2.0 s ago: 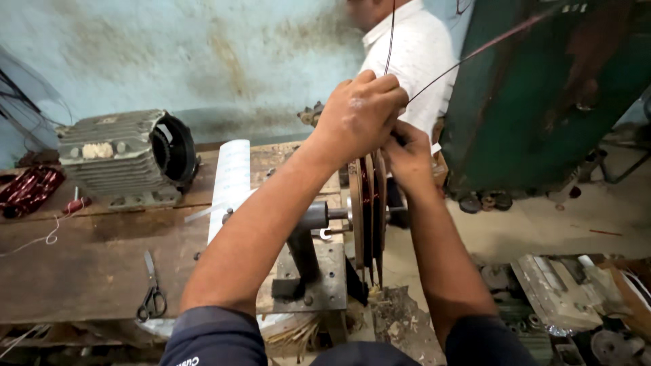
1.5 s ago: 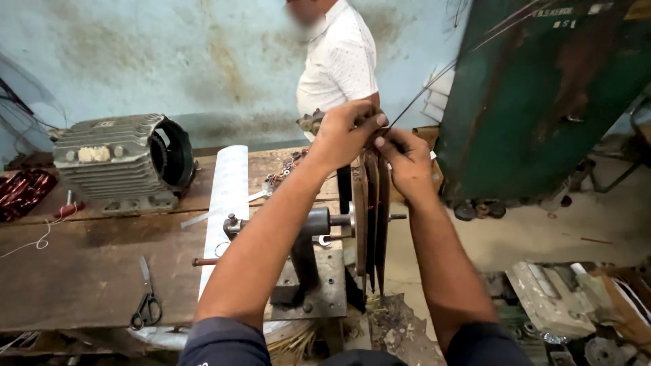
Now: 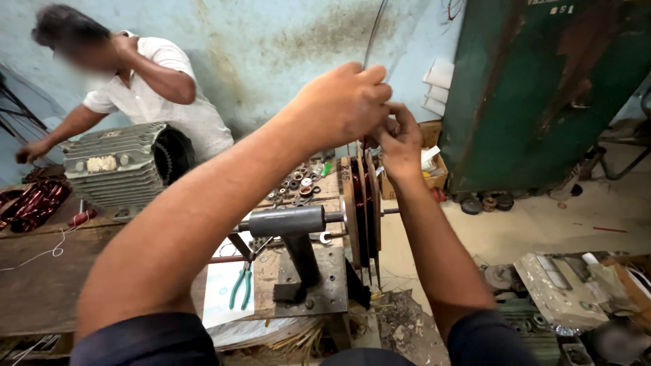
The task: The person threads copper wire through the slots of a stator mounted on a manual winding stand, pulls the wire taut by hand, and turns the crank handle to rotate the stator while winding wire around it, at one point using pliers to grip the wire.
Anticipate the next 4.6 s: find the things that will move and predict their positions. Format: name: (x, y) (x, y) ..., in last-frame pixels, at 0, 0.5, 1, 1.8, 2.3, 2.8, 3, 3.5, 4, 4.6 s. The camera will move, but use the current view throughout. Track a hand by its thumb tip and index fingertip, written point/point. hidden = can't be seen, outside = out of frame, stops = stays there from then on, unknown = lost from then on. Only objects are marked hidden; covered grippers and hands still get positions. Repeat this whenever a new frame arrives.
copper wire: (368, 63) (394, 38) (373, 100) (372, 81) (354, 101) (363, 74) (365, 81) (368, 108) hidden hidden
metal crank with reddish handle: (229, 258) (229, 258) (229, 258) (229, 258) (229, 258) (229, 258) (229, 258) (229, 258) (229, 258) (208, 253)
left hand: (372, 121)/(366, 118) (386, 105)/(391, 98) (357, 74)/(348, 48) (367, 82)/(358, 79) (373, 78)/(382, 67) (365, 64)/(421, 44) (359, 62)/(384, 39) (257, 56)/(240, 24) (183, 209)/(188, 203) (226, 239)/(250, 247)
right hand: (373, 124)/(377, 116) (359, 120)/(356, 119) (373, 113)/(366, 111) (381, 98)/(375, 92) (373, 94)/(368, 88) (374, 85)/(371, 80) (378, 78)/(378, 73) (377, 78)/(373, 75) (426, 198)/(423, 197) (323, 263)/(327, 241)

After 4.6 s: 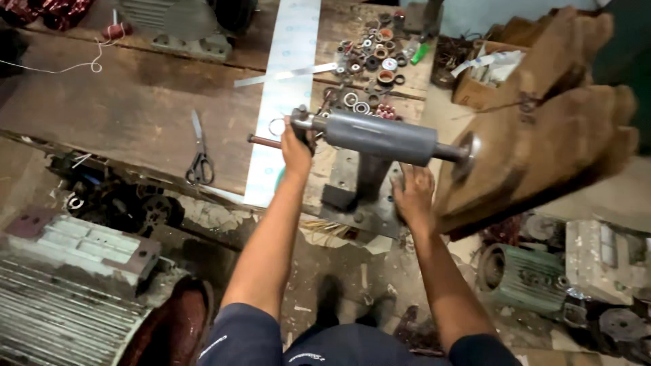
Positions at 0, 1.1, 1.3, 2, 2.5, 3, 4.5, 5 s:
metal crank with reddish handle: (270, 142) (273, 141) (274, 146) (282, 149) (282, 154) (278, 156) (276, 137) (274, 136)
steel wrench: hidden (421, 252) (450, 327) outside (610, 147) (593, 136) outside (510, 240)
left hand: (283, 112)/(309, 130) (296, 113)/(308, 113) (275, 111)/(300, 113) (279, 84)/(308, 98) (284, 83)/(310, 97) (286, 80)/(309, 88) (284, 95)/(302, 108) (283, 96)/(300, 111)
right hand: (388, 175)/(401, 151) (421, 268)/(431, 261) (431, 315)/(445, 301) (618, 193)/(628, 172) (615, 65)/(610, 63) (610, 52)/(614, 45) (607, 142)/(623, 113) (473, 249)/(495, 231)

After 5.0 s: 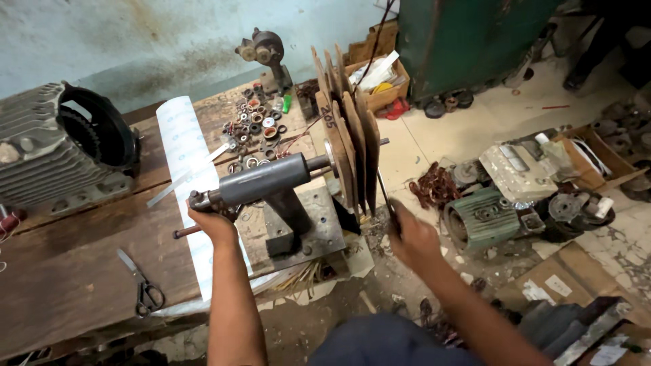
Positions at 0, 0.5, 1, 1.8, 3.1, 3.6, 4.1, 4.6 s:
slotted wooden coil former: (349, 137) (349, 137) (349, 137) (349, 137) (349, 137) (344, 129) (317, 127) (319, 124)
metal crank with reddish handle: (190, 230) (190, 229) (190, 230) (190, 231) (194, 231) (208, 226) stops
steel wrench: (387, 198) (391, 196) (398, 194) hidden hidden (330, 188) hidden hidden
left hand: (184, 195)/(206, 199) (184, 194)/(205, 198) (186, 198)/(203, 199) (185, 197)/(206, 200) (206, 198)/(208, 191) (412, 220)/(409, 177) (365, 188)/(367, 151) (371, 188)/(364, 148)
right hand: (392, 221)/(395, 199) (353, 68)/(348, 55) (409, 215)/(415, 204) (393, 84)/(400, 76) (333, 224)/(333, 210) (398, 163)/(394, 155) (373, 154)/(366, 144) (390, 156)/(376, 143)

